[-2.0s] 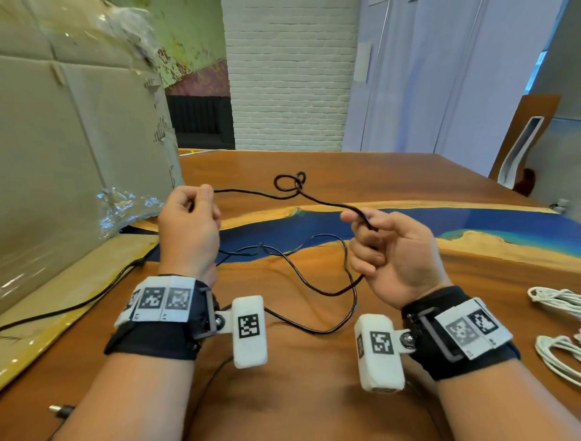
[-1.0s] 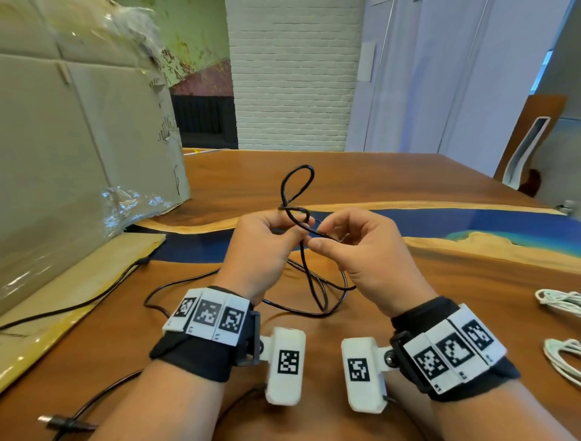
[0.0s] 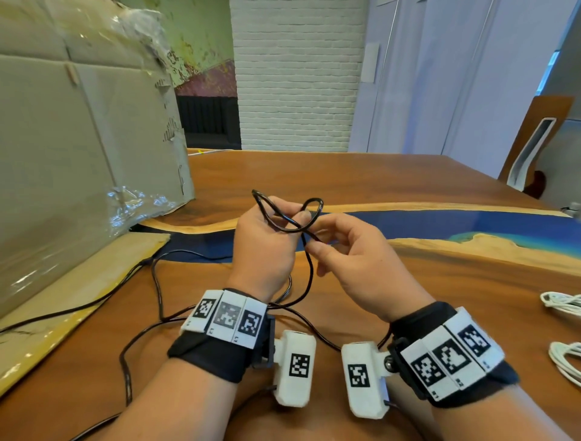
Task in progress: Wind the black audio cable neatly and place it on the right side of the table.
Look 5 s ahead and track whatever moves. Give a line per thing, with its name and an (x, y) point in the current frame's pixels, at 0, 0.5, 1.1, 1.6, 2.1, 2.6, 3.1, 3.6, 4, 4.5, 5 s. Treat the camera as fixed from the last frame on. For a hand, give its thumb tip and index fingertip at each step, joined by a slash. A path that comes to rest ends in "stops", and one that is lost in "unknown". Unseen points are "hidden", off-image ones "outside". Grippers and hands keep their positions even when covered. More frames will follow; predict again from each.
black audio cable: (295, 227) (313, 184) (302, 229) (314, 224) (320, 210) (326, 206) (325, 253) (333, 221) (338, 210) (327, 234) (348, 156)
left hand: (305, 213)/(299, 212) (241, 179)/(240, 184) (257, 188)/(270, 184) (320, 220)/(327, 224) (277, 208)/(265, 229) (287, 221)/(262, 250) (327, 235)/(322, 261) (291, 199)/(291, 235) (314, 215)/(275, 252) (325, 217)/(318, 242) (277, 198)/(287, 219)
right hand: (311, 242)/(305, 231) (384, 202)/(369, 221) (398, 223)/(383, 209) (335, 219)/(327, 217) (390, 222)/(380, 224) (408, 183)/(397, 185) (326, 231)/(311, 219) (388, 230)/(374, 217) (374, 192)/(369, 222) (327, 241)/(311, 217) (422, 202)/(409, 181)

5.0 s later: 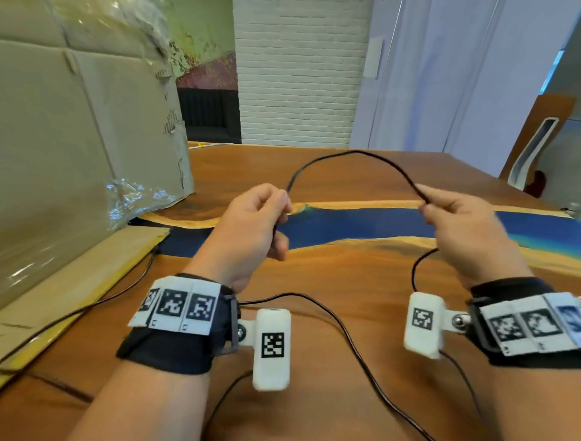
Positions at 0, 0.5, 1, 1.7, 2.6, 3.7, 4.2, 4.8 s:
black audio cable: (354, 152) (320, 222) (332, 222) (333, 153) (311, 125) (261, 212) (318, 167) (304, 145)
left hand: (281, 193)/(291, 215) (320, 218)/(305, 249) (302, 200)/(312, 224) (245, 165)/(250, 194) (251, 160)/(265, 180) (250, 135)/(274, 136) (307, 167)/(339, 175) (281, 129)/(316, 126)
right hand: (428, 200)/(415, 178) (332, 218)/(319, 229) (343, 229)/(345, 182) (366, 180)/(368, 164) (358, 189)/(366, 143) (269, 214)/(277, 233) (346, 143)/(346, 151) (339, 163)/(322, 157)

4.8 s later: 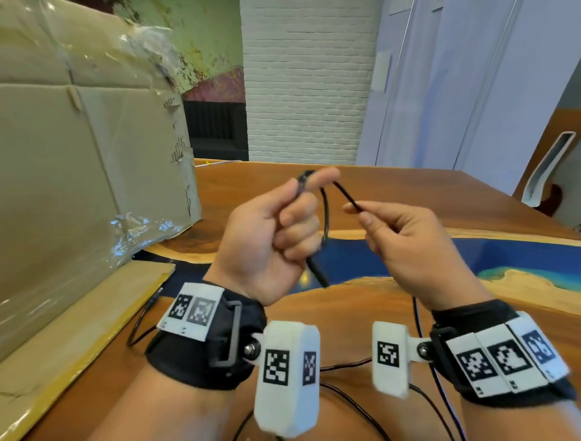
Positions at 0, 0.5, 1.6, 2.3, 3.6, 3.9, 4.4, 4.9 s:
black audio cable: (325, 195) (326, 234) (335, 256) (308, 195) (325, 231) (286, 198) (320, 240) (343, 217)
left hand: (301, 183)/(340, 176) (323, 233)/(351, 246) (336, 234)/(353, 272) (274, 175)/(315, 163) (302, 189)/(345, 222) (255, 166)/(292, 157) (320, 208)/(344, 247) (312, 180)/(346, 200)
right hand: (363, 213)/(344, 207) (325, 241)/(337, 252) (343, 243)/(353, 241) (391, 213)/(373, 183) (362, 204)/(349, 213) (314, 255)/(297, 263) (368, 207)/(365, 225) (390, 210)/(370, 219)

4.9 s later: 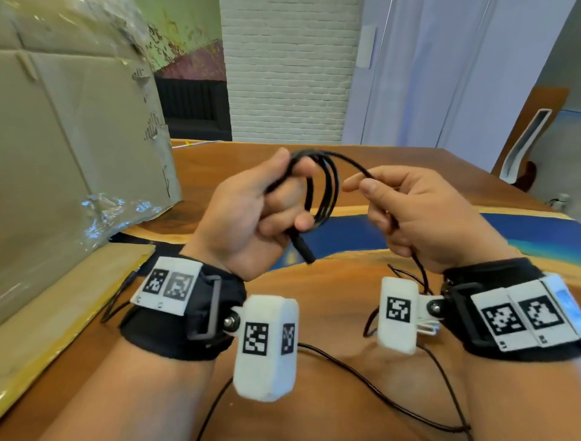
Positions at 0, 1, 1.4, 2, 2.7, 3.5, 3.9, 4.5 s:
black audio cable: (318, 186) (318, 227) (318, 215) (346, 226) (388, 279) (323, 198) (311, 169) (276, 171)
coiled white cable: (425, 323) (425, 323) (425, 323) (354, 322) (538, 328) hidden hidden hidden
left hand: (285, 147)/(319, 167) (326, 207)/(319, 238) (292, 185)/(286, 217) (326, 197)/(319, 226) (362, 243)/(340, 270) (299, 151)/(297, 185) (273, 138)/(325, 131) (290, 174)/(301, 182)
right hand: (365, 179)/(345, 189) (350, 202)/(353, 197) (371, 292)/(357, 288) (349, 296)/(352, 287) (556, 316)/(567, 327) (358, 205)/(351, 201) (337, 210)/(325, 192) (294, 224)/(279, 214)

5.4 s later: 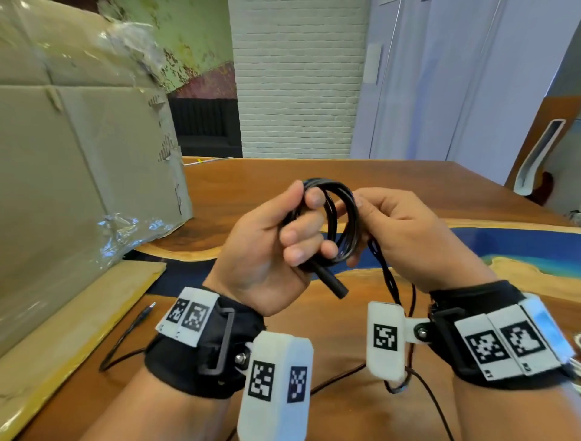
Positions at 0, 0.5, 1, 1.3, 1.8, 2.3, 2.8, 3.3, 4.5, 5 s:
black audio cable: (331, 223) (276, 209) (274, 194) (288, 206) (259, 195) (252, 183) (235, 183) (225, 184) (233, 201) (238, 187)
left hand: (304, 186)/(320, 203) (246, 172)/(272, 160) (283, 190)/(289, 176) (300, 207)/(308, 197) (237, 186)/(236, 186) (268, 180)/(267, 194) (247, 178)/(246, 194) (235, 179)/(235, 193) (235, 196)/(235, 209) (255, 182)/(254, 194)
right hand: (349, 197)/(333, 219) (294, 247)/(300, 269) (320, 226)/(313, 234) (325, 227)/(321, 222) (435, 171)/(431, 158) (391, 204)/(393, 152) (397, 194)/(385, 194) (404, 232)/(389, 232) (440, 215)/(421, 207) (331, 213)/(335, 188)

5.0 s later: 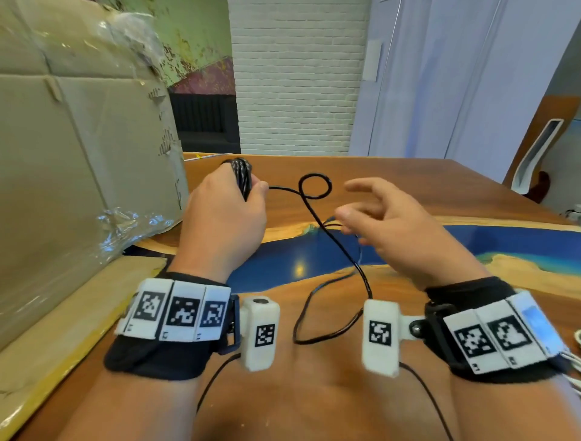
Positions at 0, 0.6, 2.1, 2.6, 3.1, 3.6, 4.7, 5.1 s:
black audio cable: (243, 180) (236, 179) (257, 181) (309, 217) (325, 218) (245, 173) (310, 227) (298, 203)
left hand: (261, 176)/(259, 188) (255, 175)/(252, 193) (232, 147)/(264, 137) (326, 213)/(324, 238) (298, 183)/(341, 199) (208, 139)/(244, 130) (294, 180)/(314, 227) (265, 160)/(315, 175)
right hand: (337, 207)/(341, 183) (317, 203)/(314, 206) (307, 239)/(303, 254) (326, 230)/(345, 244) (362, 200)/(345, 198) (311, 240)/(305, 254) (359, 201)/(346, 198) (334, 210)/(321, 212)

